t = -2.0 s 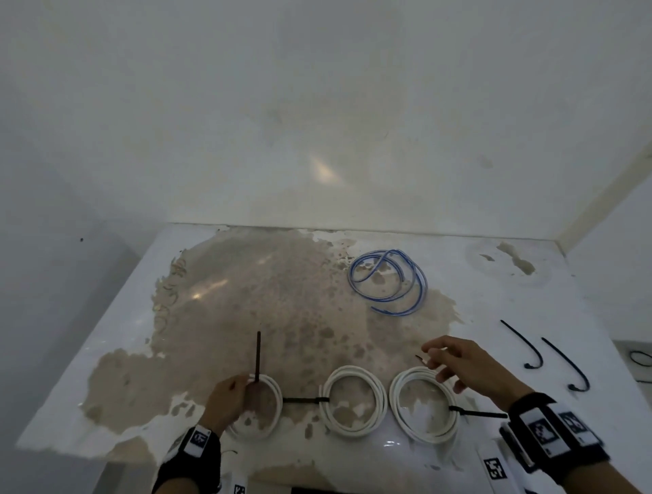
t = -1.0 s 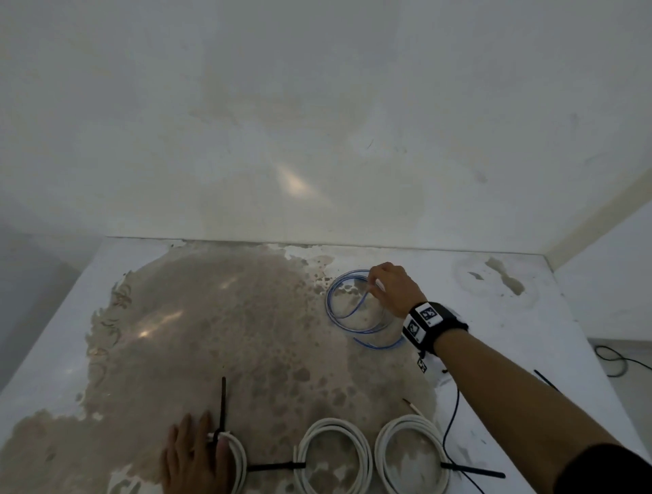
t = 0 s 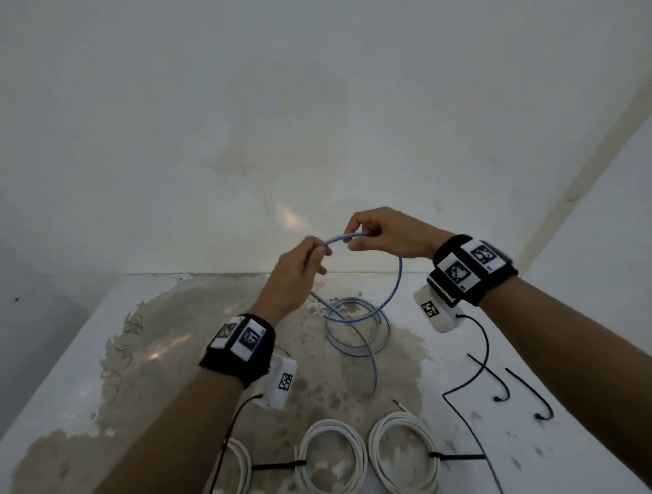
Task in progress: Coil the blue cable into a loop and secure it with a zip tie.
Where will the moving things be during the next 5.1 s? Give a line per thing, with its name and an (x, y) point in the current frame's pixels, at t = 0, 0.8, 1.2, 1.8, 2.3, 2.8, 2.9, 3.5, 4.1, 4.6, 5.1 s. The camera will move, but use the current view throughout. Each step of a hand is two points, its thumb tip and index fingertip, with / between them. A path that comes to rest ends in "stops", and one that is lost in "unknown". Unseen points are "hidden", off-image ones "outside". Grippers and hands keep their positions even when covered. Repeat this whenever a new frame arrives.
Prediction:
blue cable: (359, 295) (321, 260) (323, 256) (321, 225) (315, 283) (384, 254) (380, 259) (387, 266) (368, 258) (337, 244) (343, 251)
left hand: (324, 250)/(328, 253) (317, 200)/(311, 195) (298, 197)/(310, 212) (218, 169)/(233, 169) (284, 169)/(307, 165) (357, 227)/(367, 248) (360, 228)/(381, 250) (357, 231)/(387, 243) (335, 217)/(352, 233) (274, 191)/(293, 205) (288, 196)/(302, 212)
right hand: (347, 244)/(348, 245) (360, 211)/(351, 217) (337, 219)/(324, 217) (364, 240)/(350, 244) (344, 297)/(329, 290) (383, 232)/(368, 229) (390, 234)/(375, 219) (427, 228)/(404, 228) (401, 240)/(389, 237) (391, 323)/(383, 308) (405, 327)/(406, 328)

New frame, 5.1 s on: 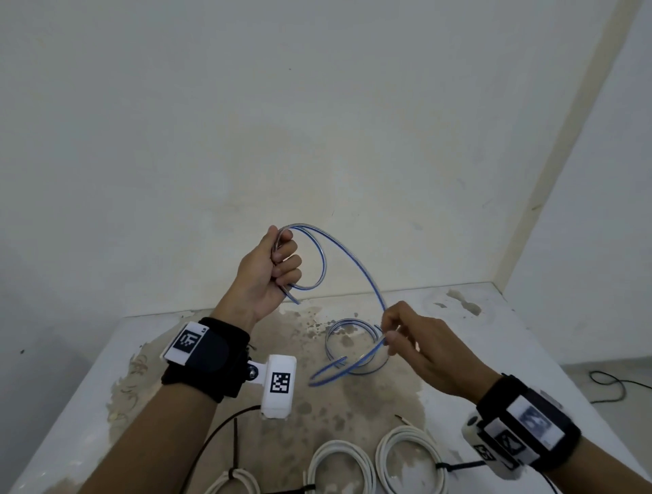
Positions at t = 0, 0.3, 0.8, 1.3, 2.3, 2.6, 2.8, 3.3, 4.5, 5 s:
blue cable: (326, 270) (325, 270) (363, 268) (360, 313) (377, 279) (379, 292) (388, 285) (375, 286) (379, 288) (379, 333)
left hand: (275, 228)/(288, 240) (276, 234)/(287, 245) (352, 255)/(369, 281) (357, 271)/(362, 295) (341, 260)/(354, 274) (351, 263)/(364, 274) (357, 273)/(384, 281) (337, 263)/(357, 272) (347, 266)/(358, 279) (375, 312)/(344, 289)
right hand: (388, 333)/(388, 334) (416, 312)/(413, 323) (349, 288)/(353, 299) (386, 276)/(385, 253) (398, 277)/(384, 281) (403, 271)/(393, 284) (414, 269)/(408, 280) (391, 294)/(378, 305) (372, 322)/(380, 316) (389, 350)/(392, 354)

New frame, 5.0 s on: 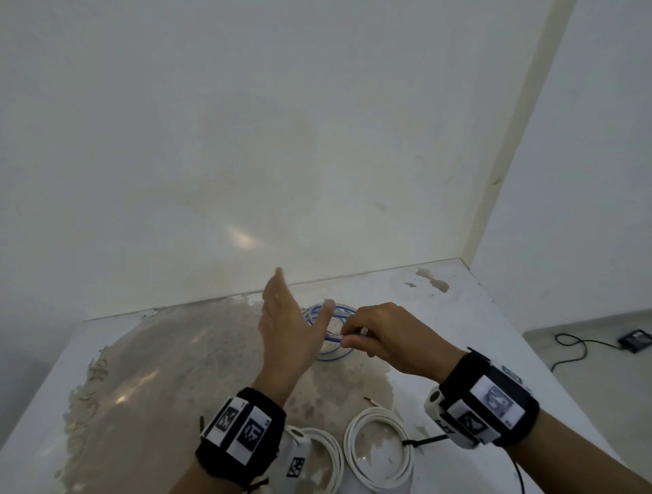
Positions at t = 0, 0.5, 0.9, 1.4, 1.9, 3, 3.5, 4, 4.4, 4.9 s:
blue cable: (331, 324) (383, 351) (385, 350) (360, 332) (349, 322) (327, 353) (332, 353) (335, 361) (344, 367) (349, 369)
black zip tie: (469, 364) (469, 364) (461, 353) (426, 322) (344, 292) (317, 291) (321, 294) (326, 317) (336, 317) (339, 322)
left hand: (329, 302)/(298, 280) (383, 324)/(375, 354) (369, 321)/(375, 348) (336, 308)/(345, 333) (330, 293)/(341, 321) (317, 299)/(337, 292) (321, 300)/(345, 295) (325, 307)/(344, 301) (338, 311)/(356, 298) (342, 313)/(358, 309)
right hand: (341, 341)/(346, 345) (410, 329)/(404, 327) (482, 390)/(465, 375) (435, 348)/(433, 348) (375, 313)/(368, 313) (339, 293)/(339, 282) (347, 295)/(343, 284) (340, 310)/(336, 302) (352, 302)/(347, 297) (355, 297)/(354, 302)

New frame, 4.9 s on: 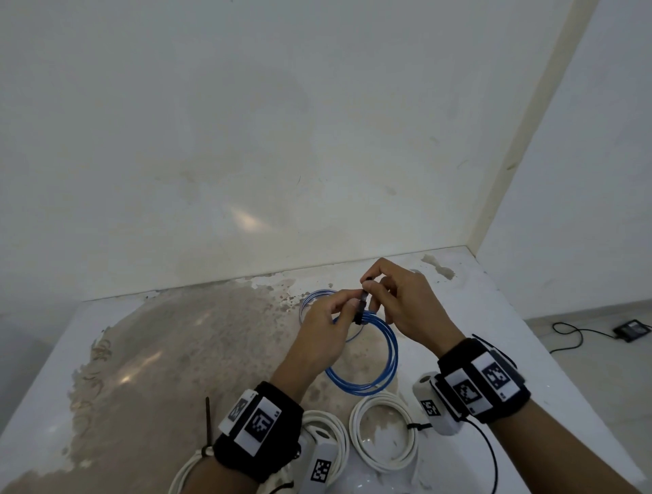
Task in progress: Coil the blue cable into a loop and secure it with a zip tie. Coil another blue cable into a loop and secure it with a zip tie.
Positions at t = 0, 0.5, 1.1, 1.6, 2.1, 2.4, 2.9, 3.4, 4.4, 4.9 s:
blue cable: (362, 353) (357, 347) (364, 351) (371, 365) (396, 369) (427, 353) (477, 414) (460, 422) stops
blue cable: (326, 313) (326, 313) (326, 313) (326, 313) (326, 313) (326, 313) (326, 313) (326, 313) (371, 312) (359, 223)
black zip tie: (361, 307) (365, 300) (362, 302) (373, 290) (400, 293) (398, 286) (461, 365) (445, 376) stops
left hand: (354, 297)/(371, 293) (357, 286)/(371, 299) (359, 295)/(368, 310) (369, 305)/(380, 321) (393, 315)/(402, 332) (398, 305)/(408, 314) (393, 365)/(401, 371) (357, 346)/(353, 339) (376, 270)/(374, 274) (287, 249)/(279, 267)
right hand: (368, 281)/(367, 286) (364, 277)/(362, 281) (367, 274)/(366, 279) (378, 262)/(374, 265) (402, 288)/(399, 297) (416, 327)/(408, 322) (480, 394)/(471, 387) (465, 406)/(469, 406) (385, 274)/(381, 261) (442, 196)/(447, 205)

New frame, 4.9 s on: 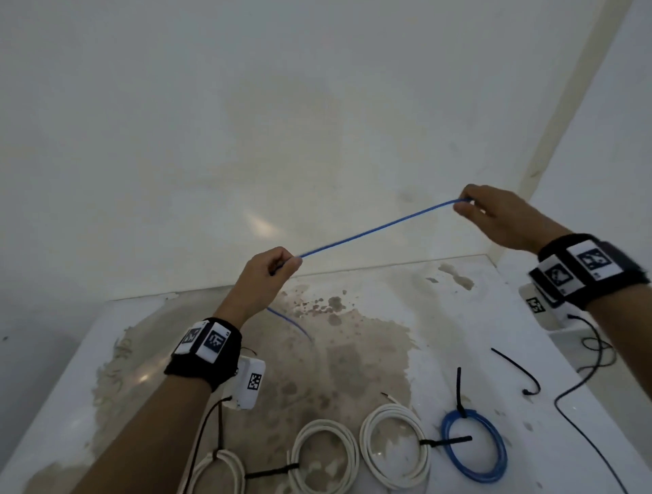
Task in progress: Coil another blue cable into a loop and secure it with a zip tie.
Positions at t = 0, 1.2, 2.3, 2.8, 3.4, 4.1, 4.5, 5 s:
blue cable: (372, 231) (316, 221) (311, 243) (316, 305) (345, 303) (331, 297) (367, 308) (409, 326)
left hand: (298, 258)/(290, 274) (287, 200)/(312, 193) (269, 200)/(283, 207) (270, 253)/(272, 267) (317, 268)/(326, 279) (309, 255)/(327, 257) (339, 267)/(363, 273) (387, 290)/(383, 312)
right hand: (457, 206)/(463, 215) (376, 212)/(373, 213) (314, 302)/(304, 308) (422, 282)/(400, 288) (351, 259)/(335, 268) (347, 359)/(321, 364) (362, 374)/(363, 380) (482, 334)/(485, 310)

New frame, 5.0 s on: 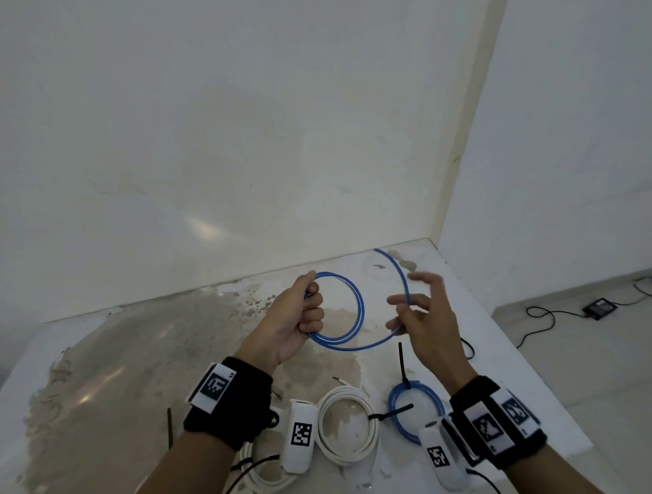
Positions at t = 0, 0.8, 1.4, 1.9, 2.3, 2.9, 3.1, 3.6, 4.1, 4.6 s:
blue cable: (346, 309) (376, 313) (384, 308) (370, 317) (370, 323) (346, 294) (342, 298) (335, 320) (336, 329) (336, 343)
black zip tie: (469, 347) (469, 347) (469, 347) (469, 347) (449, 331) (368, 298) (344, 286) (319, 272) (328, 278) (337, 288)
left hand: (314, 273)/(309, 294) (354, 279)/(365, 289) (365, 270)/(383, 283) (348, 281)/(354, 298) (349, 288)/(355, 306) (326, 265)/(333, 284) (323, 265)/(328, 287) (322, 283)/(335, 284) (322, 284)/(332, 267) (327, 294)/(344, 285)
right hand: (403, 305)/(403, 282) (399, 275)/(373, 266) (398, 277)/(382, 272) (446, 327)/(434, 320) (466, 356)/(467, 355) (396, 300)/(395, 308) (370, 294)/(371, 300) (349, 292)/(346, 295) (346, 286)/(347, 284) (353, 285)/(351, 273)

